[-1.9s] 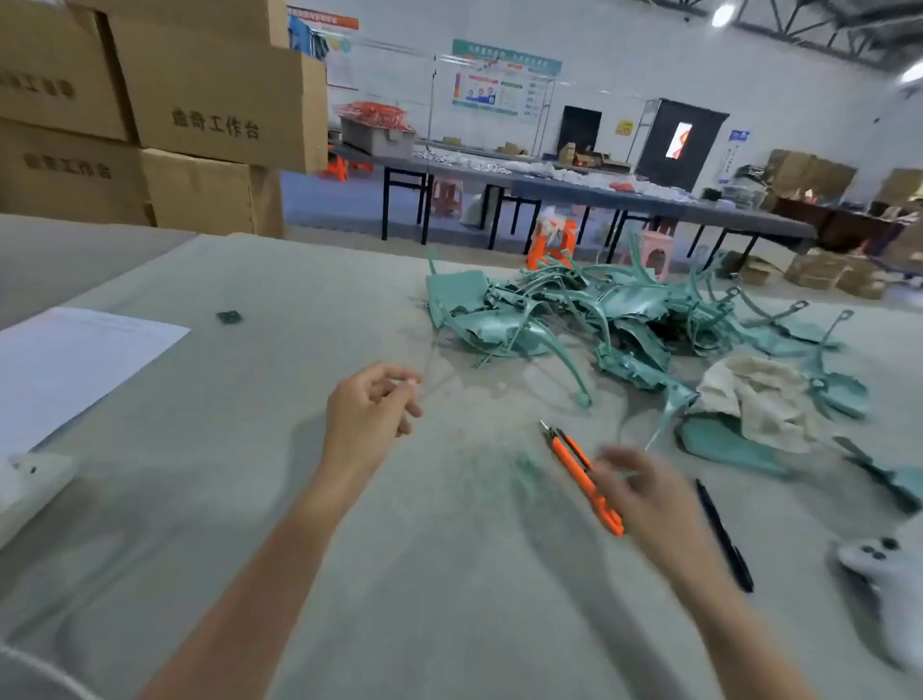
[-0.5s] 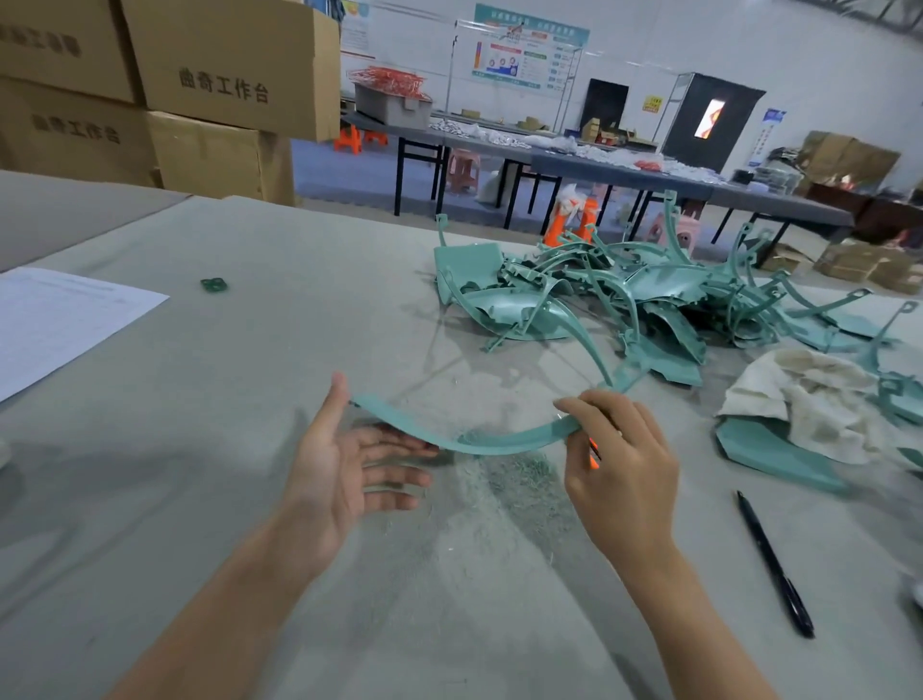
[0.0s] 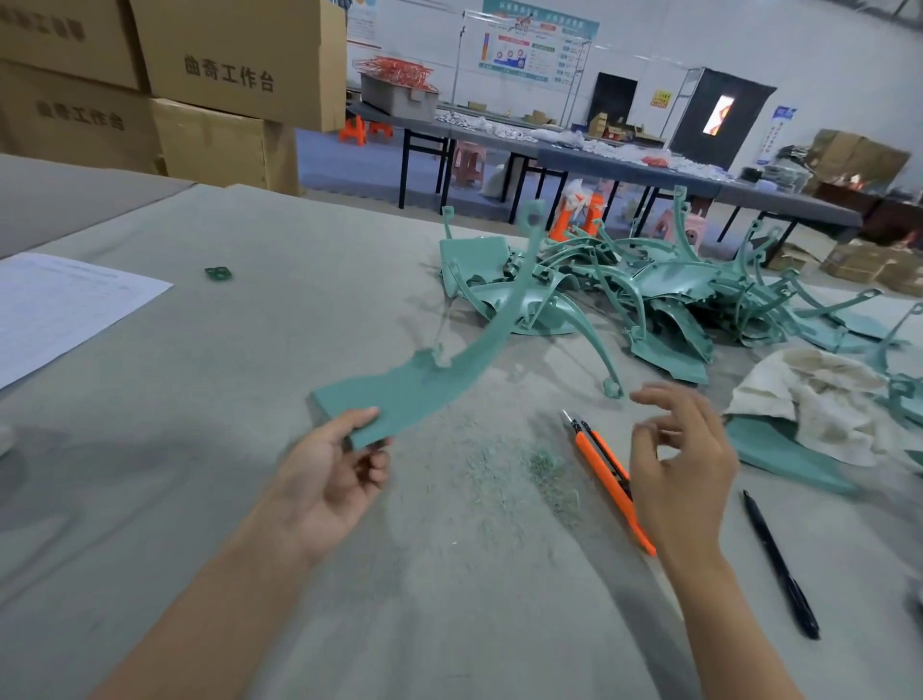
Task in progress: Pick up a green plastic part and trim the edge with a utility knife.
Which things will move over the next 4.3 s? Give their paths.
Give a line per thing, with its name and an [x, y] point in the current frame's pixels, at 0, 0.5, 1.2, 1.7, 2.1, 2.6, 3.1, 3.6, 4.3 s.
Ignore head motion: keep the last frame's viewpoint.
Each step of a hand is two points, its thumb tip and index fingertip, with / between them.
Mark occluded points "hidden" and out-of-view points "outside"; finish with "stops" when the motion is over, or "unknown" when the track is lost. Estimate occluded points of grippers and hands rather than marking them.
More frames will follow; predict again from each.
green curved plastic part: [418, 387] [401, 380] [425, 400] [477, 426] [562, 423] [483, 414] [413, 366] [418, 378] [440, 395]
orange utility knife: [611, 481] [611, 481] [597, 440] [584, 463] [650, 451] [609, 476] [462, 483] [433, 486] [474, 466]
left hand: [389, 418]/[391, 420] [403, 419]/[389, 417] [415, 426]/[409, 432] [451, 458]/[455, 455] [447, 424]/[446, 461] [407, 465]/[443, 420] [361, 463]/[384, 393] [364, 474]/[391, 403] [385, 478]/[410, 419]
right hand: [647, 422]/[631, 397] [629, 444]/[630, 454] [569, 435]/[584, 431] [526, 421]/[548, 449] [592, 404]/[593, 442] [553, 407]/[548, 417] [471, 472]/[458, 421] [481, 463]/[463, 480] [497, 442]/[494, 461]

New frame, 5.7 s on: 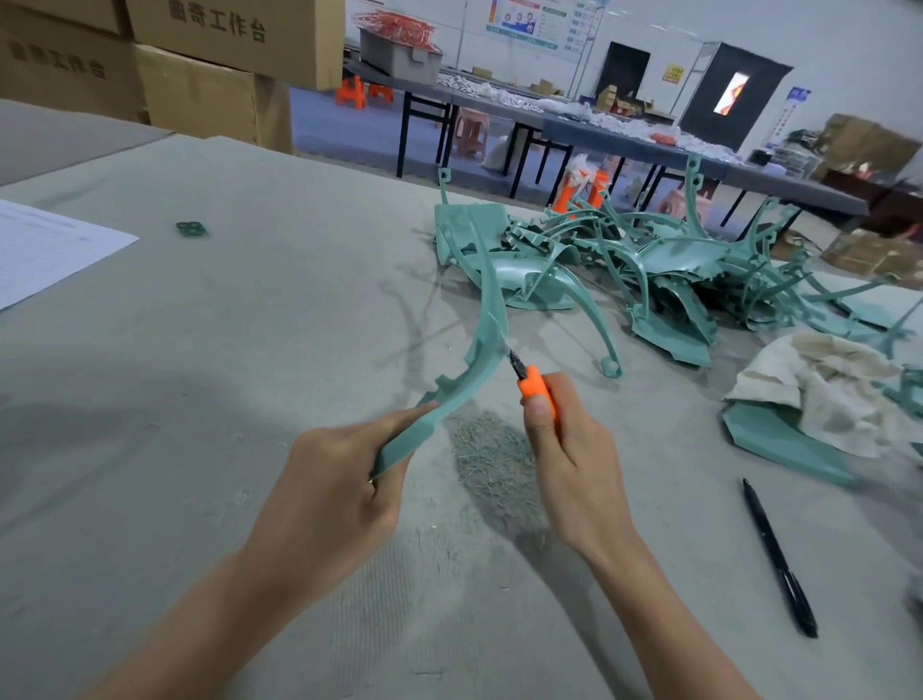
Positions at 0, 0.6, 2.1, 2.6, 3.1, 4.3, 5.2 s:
green curved plastic part: [473, 375] [463, 367] [494, 390] [499, 432] [470, 422] [413, 446] [429, 458]
orange utility knife: [545, 408] [551, 416] [576, 401] [570, 448] [538, 453] [495, 460] [522, 445]
left hand: [411, 448]/[435, 436] [401, 436]/[410, 443] [443, 448]/[459, 447] [484, 495]/[506, 401] [458, 358]/[458, 398] [418, 355]/[409, 420] [445, 371]/[427, 434]
right hand: [535, 392]/[524, 413] [540, 400]/[531, 397] [560, 381]/[541, 386] [520, 397]/[550, 446] [486, 417]/[519, 458] [463, 440]/[497, 485] [489, 419]/[515, 471]

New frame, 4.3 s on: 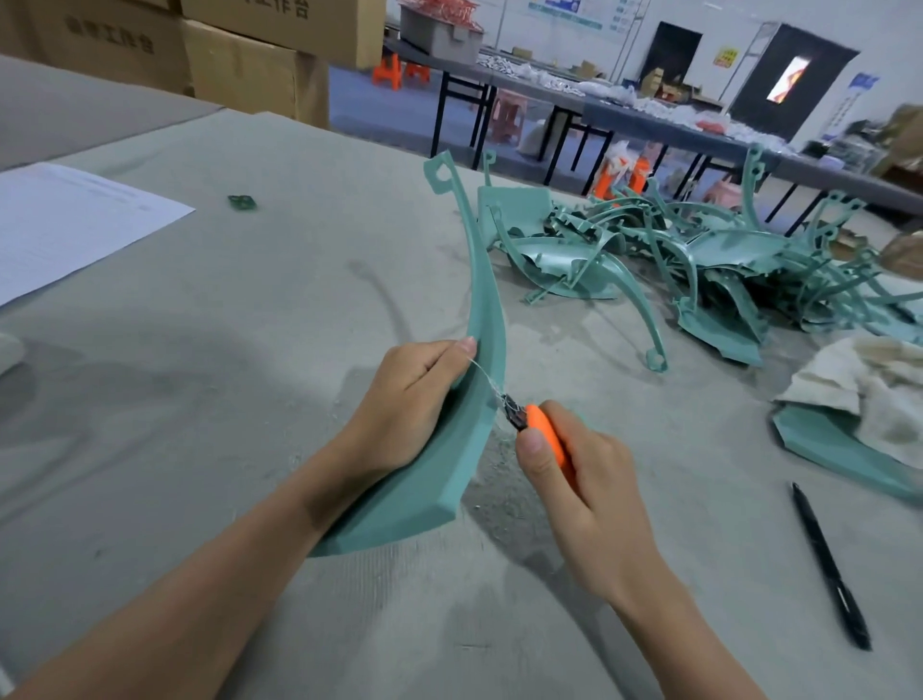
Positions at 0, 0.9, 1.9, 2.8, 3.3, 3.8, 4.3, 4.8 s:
green curved plastic part: [464, 426] [481, 439] [517, 455] [483, 439] [461, 424] [465, 427] [498, 447] [488, 449]
orange utility knife: [552, 445] [580, 431] [622, 391] [588, 405] [541, 429] [539, 427] [564, 404] [563, 417]
left hand: [473, 336]/[462, 400] [501, 353]/[481, 415] [538, 401]/[501, 456] [491, 351]/[455, 408] [447, 322]/[441, 384] [445, 321]/[451, 389] [493, 340]/[502, 410] [482, 339]/[492, 418]
right hand: [523, 423]/[550, 470] [549, 403]/[570, 458] [596, 360]/[611, 411] [568, 379]/[568, 433] [516, 411]/[532, 465] [515, 402]/[527, 463] [540, 375]/[556, 436] [541, 386]/[555, 448]

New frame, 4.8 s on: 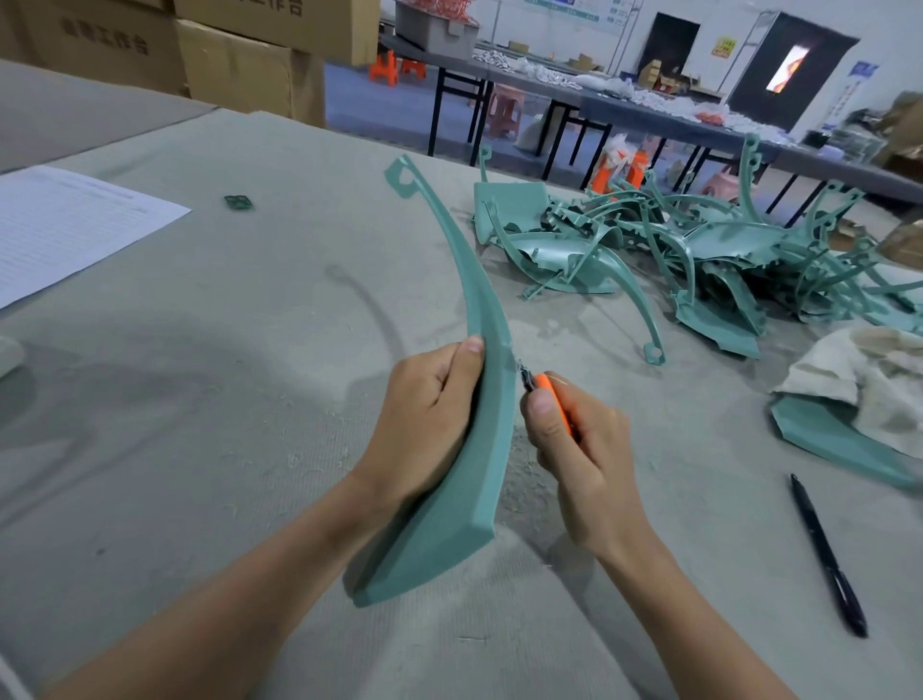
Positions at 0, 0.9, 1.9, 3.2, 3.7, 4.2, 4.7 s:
green curved plastic part: [483, 440] [496, 475] [467, 439] [503, 436] [514, 452] [530, 477] [589, 559]
orange utility knife: [557, 407] [588, 437] [564, 456] [607, 403] [617, 393] [630, 375] [670, 362]
left hand: [476, 332]/[486, 409] [509, 380]/[465, 430] [438, 336]/[413, 391] [526, 373]/[503, 440] [541, 388]/[508, 451] [566, 410]/[524, 477] [620, 482]/[543, 532]
right hand: [534, 376]/[550, 438] [529, 412]/[549, 431] [509, 438]/[534, 462] [573, 382]/[602, 435] [583, 366]/[614, 425] [601, 345]/[623, 408] [653, 309]/[667, 378]

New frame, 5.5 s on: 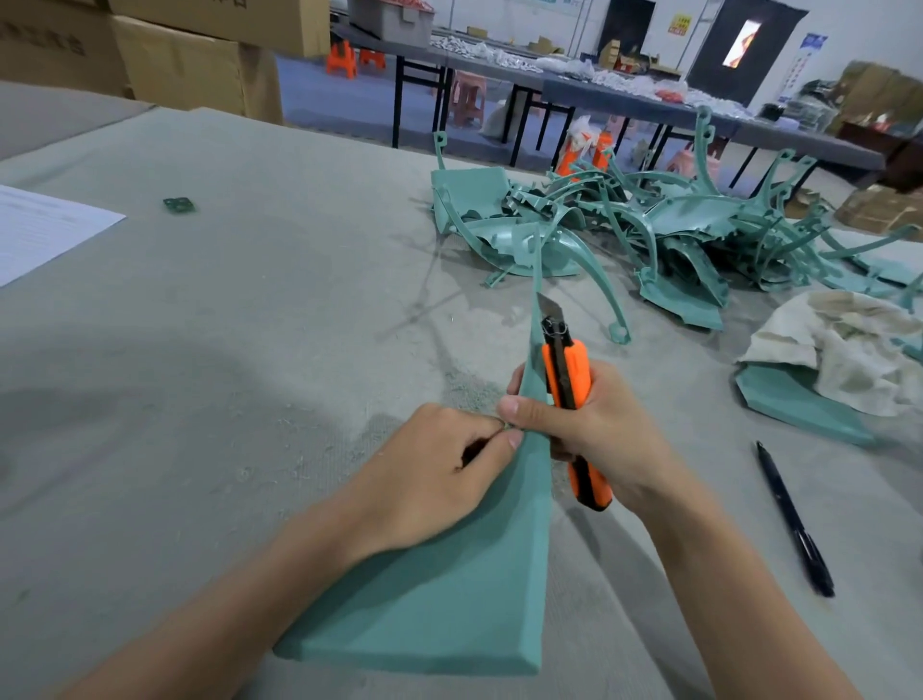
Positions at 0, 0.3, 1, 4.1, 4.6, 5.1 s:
green curved plastic part: [498, 520] [511, 470] [451, 342] hidden hidden [333, 314]
orange utility knife: [574, 408] [607, 393] [610, 390] [574, 398] [589, 400] [608, 370]
left hand: [518, 429]/[475, 478] [510, 417]/[475, 368] [521, 426]/[530, 379] unknown
right hand: [488, 411]/[510, 406] [551, 353]/[562, 388] [558, 343]/[555, 338] [525, 348]/[555, 380] [535, 347]/[568, 381] [558, 343]/[587, 373]

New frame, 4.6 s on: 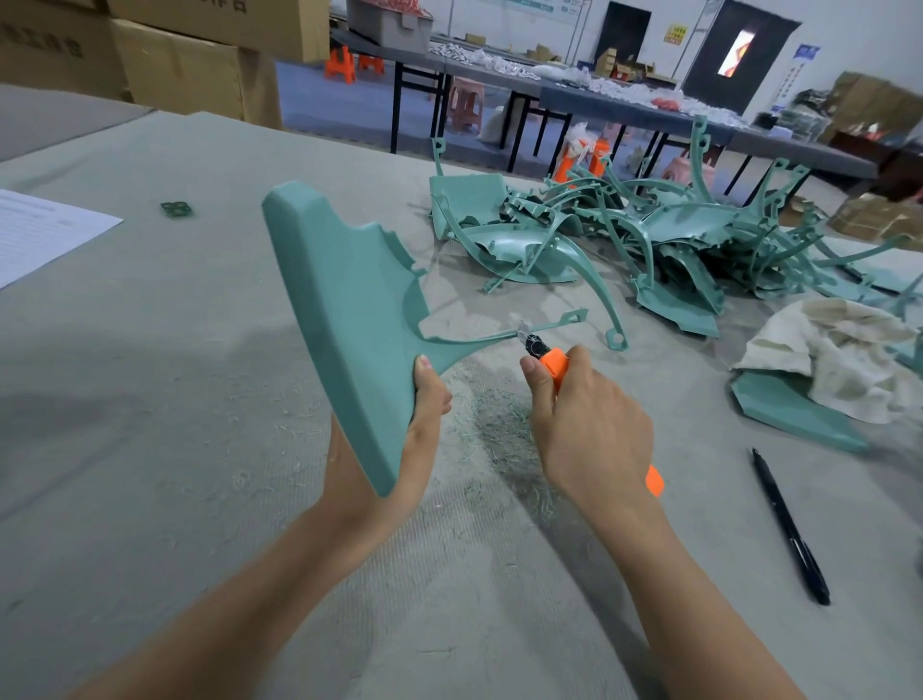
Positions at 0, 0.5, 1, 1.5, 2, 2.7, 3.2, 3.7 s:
green curved plastic part: hidden [329, 321] [348, 325] [343, 334] [328, 326] [348, 326] [342, 320] [380, 328]
orange utility knife: [584, 407] [603, 377] [588, 395] [594, 384] [568, 398] [582, 402] [611, 416] [606, 386]
right hand: [530, 354]/[564, 388] [553, 350]/[582, 380] [543, 389]/[537, 384] [530, 366]/[544, 361] [529, 366]/[549, 382] [540, 359]/[566, 382] [540, 363]/[570, 358] [559, 382]/[557, 372]

